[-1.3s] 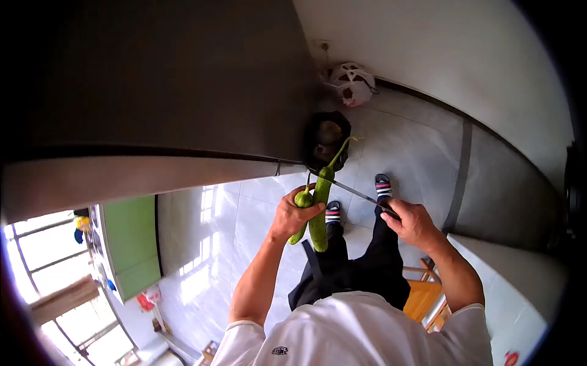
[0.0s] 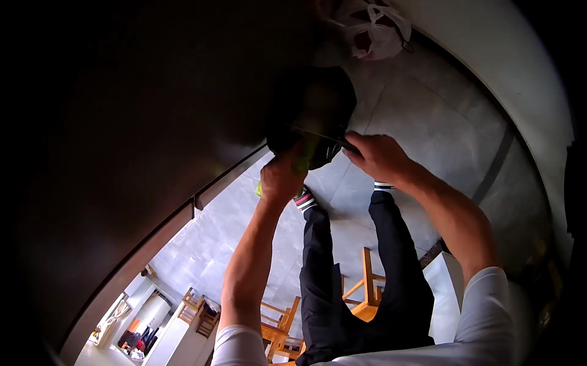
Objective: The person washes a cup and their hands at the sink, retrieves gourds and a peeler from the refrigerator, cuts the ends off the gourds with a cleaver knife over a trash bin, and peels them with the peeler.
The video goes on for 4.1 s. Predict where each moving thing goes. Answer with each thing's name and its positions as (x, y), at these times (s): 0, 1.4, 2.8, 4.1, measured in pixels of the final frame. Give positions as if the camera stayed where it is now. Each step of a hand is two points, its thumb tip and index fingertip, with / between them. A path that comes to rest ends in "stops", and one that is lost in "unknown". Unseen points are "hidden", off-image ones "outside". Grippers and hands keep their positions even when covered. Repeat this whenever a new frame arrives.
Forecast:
cleaver with black handle: (321, 135) (367, 113) (309, 104) (341, 155)
longer green gourd: (304, 154) (311, 157) (340, 210) (307, 185)
shorter green gourd: (266, 185) (304, 183) (322, 214) (298, 178)
left hand: (305, 166)/(299, 144) (284, 155)/(289, 150) (343, 215)/(340, 184) (316, 175)/(301, 156)
right hand: (348, 153)/(351, 144) (367, 170)/(375, 165) (349, 185)/(346, 154) (388, 179)/(389, 169)

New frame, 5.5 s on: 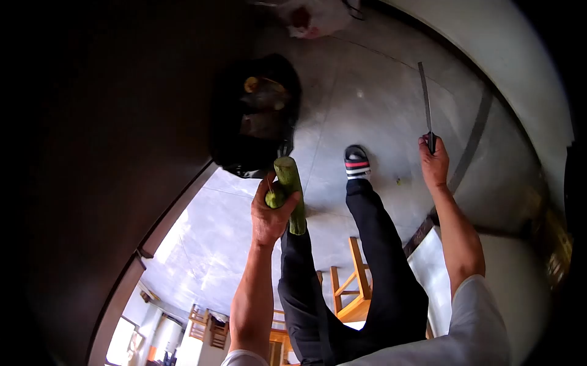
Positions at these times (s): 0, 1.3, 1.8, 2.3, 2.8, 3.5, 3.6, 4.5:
cleaver with black handle: (426, 102) (399, 178) (404, 169) (302, 95) (298, 191) (268, 196) (269, 195) (321, 115)
longer green gourd: (293, 194) (319, 193) (303, 170) (297, 166) (307, 168) stops
shorter green gourd: (275, 197) (332, 197) (306, 173) (279, 191) (269, 215) (250, 212) (248, 210) (252, 195)
small gourd tip: (398, 180) hidden (379, 188) (285, 142) hidden hidden hidden hidden
left hand: (296, 194)/(279, 173) (342, 203)/(342, 183) (316, 176)/(310, 161) (303, 170)/(293, 159) (274, 205)/(266, 196) (257, 194)/(251, 187) (257, 194)/(251, 187) (239, 175)/(246, 171)
right hand: (420, 138)/(425, 137) (378, 192)/(384, 192) (383, 187)/(387, 187) (294, 142)/(301, 125) (317, 211)/(318, 197) (320, 214)/(314, 202) (320, 213)/(314, 201) (332, 156)/(339, 137)

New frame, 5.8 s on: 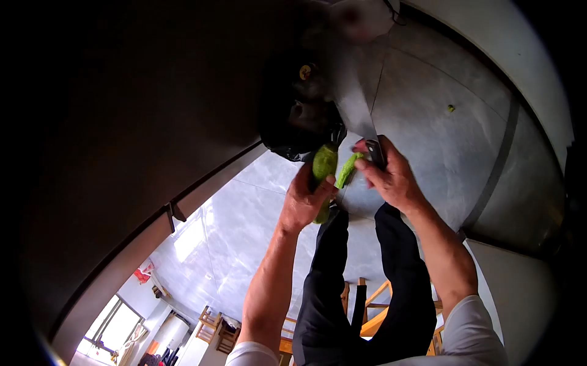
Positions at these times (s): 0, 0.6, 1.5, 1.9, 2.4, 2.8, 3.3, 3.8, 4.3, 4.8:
cleaver with black handle: (355, 102) (326, 161) (307, 102) (480, 122) (465, 94) (458, 82) (381, 62) (411, 55) (373, 268) outside
longer green gourd: (348, 170) (348, 170) (348, 170) (348, 170) (348, 170) (348, 170) (351, 161) (361, 209) (313, 292) (191, 363)
shorter green gourd: (324, 180) (302, 171) (285, 152) (341, 189) (354, 161) (348, 166) (349, 163) (345, 221) outside outside
gourd end with stem: (451, 108) (451, 108) (451, 108) (451, 108) (451, 108) (448, 106) (375, 99) hidden hidden hidden
left hand: (334, 176)/(327, 167) (309, 162)/(305, 160) (295, 148)/(286, 139) (350, 187)/(341, 176) (358, 166)/(351, 156) (352, 172)/(344, 160) (353, 164)/(344, 159) (367, 220)/(343, 211) outside outside
right hand: (358, 163)/(361, 147) (378, 193)/(381, 179) (336, 133)/(343, 127) (470, 163)/(474, 168) (453, 112)/(458, 114) (451, 106)/(453, 107) (381, 103)/(385, 95) (420, 130)/(427, 129) (431, 312)/(441, 297) outside

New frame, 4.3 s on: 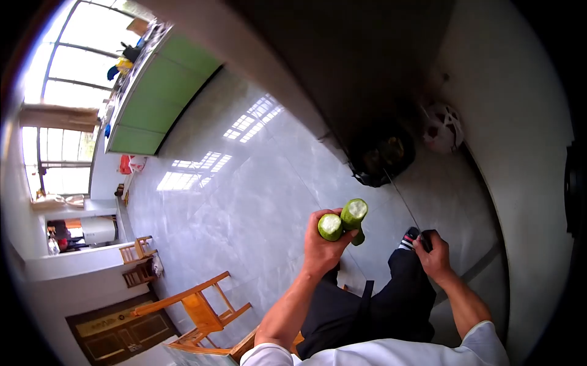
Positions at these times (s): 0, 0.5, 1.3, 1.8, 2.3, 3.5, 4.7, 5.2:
cleaver with black handle: (404, 201) (225, 214) (108, 99) (127, 67) (121, 53) (118, 45) (119, 44) hidden
longer green gourd: (354, 220) (192, 227) (135, 209) (115, 129) (121, 126) (123, 91) (138, 74) (137, 81)
shorter green gourd: (330, 229) (147, 248) (113, 207) (96, 129) (105, 120) (109, 86) (123, 69) (122, 77)
light green peeler: hidden hidden (150, 51) (150, 51) (150, 51) (150, 51) (145, 48) (134, 72)
left hand: (355, 231)/(334, 213) (151, 243)/(146, 236) (109, 201)/(110, 202) (96, 123)/(96, 124) (104, 117)/(105, 118) (111, 83)/(110, 86) (126, 66)/(126, 67) (123, 73)/(128, 71)
right hand: (416, 241)/(421, 237) (242, 246)/(250, 236) (120, 101)/(121, 96) (133, 70)/(134, 65) (129, 48)/(128, 45) (124, 35)/(122, 36) (143, 49)/(143, 46) (125, 79)/(131, 71)

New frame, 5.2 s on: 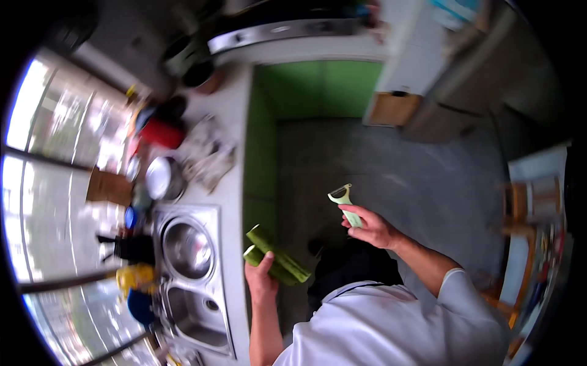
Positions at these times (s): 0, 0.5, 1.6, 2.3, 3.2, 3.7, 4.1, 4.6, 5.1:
longer green gourd: (278, 253) (440, 209) (520, 144) hidden (500, 165) (499, 171) (507, 177) (513, 187) (519, 186)
shorter green gourd: (269, 266) (438, 218) (521, 146) hidden (501, 173) (498, 179) (506, 184) (513, 193) (520, 192)
light green peeler: (347, 206) (489, 228) (533, 170) hidden (476, 133) (478, 141) (493, 175) (499, 173) (517, 176)
green trash bin with black liner: hidden (464, 117) (464, 117) (464, 117) (464, 117) (468, 123) (477, 166) (490, 181) (500, 182)
left hand: (272, 253)/(265, 245) (439, 201)/(433, 197) (520, 138)/(516, 138) unknown
right hand: (351, 232)/(341, 208) (487, 245)/(492, 229) (533, 165)/(532, 163) (519, 174)/(514, 176) (469, 122)/(469, 125) (473, 131)/(473, 131) (487, 170)/(486, 169) (495, 174)/(493, 173) (520, 186)/(515, 186)

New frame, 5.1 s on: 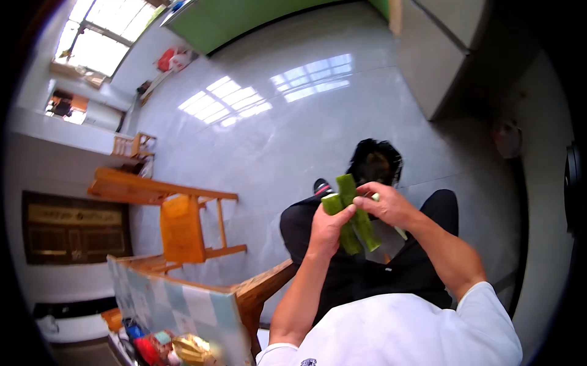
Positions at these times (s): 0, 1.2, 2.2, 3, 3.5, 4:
longer green gourd: (358, 213) (372, 207) (409, 214) (407, 223) (377, 250) (351, 225)
shorter green gourd: (341, 223) (216, 338) stops
light green peeler: (393, 222) (397, 213) (434, 225) (427, 239) (405, 261) (398, 213)
left hand: (353, 206)/(348, 195) (225, 323)/(205, 322) (330, 357)/(331, 356) (330, 362)/(329, 363) (358, 262)/(348, 235) (342, 210)/(360, 214)
right hand: (357, 201)/(357, 193) (366, 196)/(366, 197) (409, 200)/(405, 198) (410, 208)/(403, 206) (381, 235)/(378, 229) (403, 173)/(396, 183)

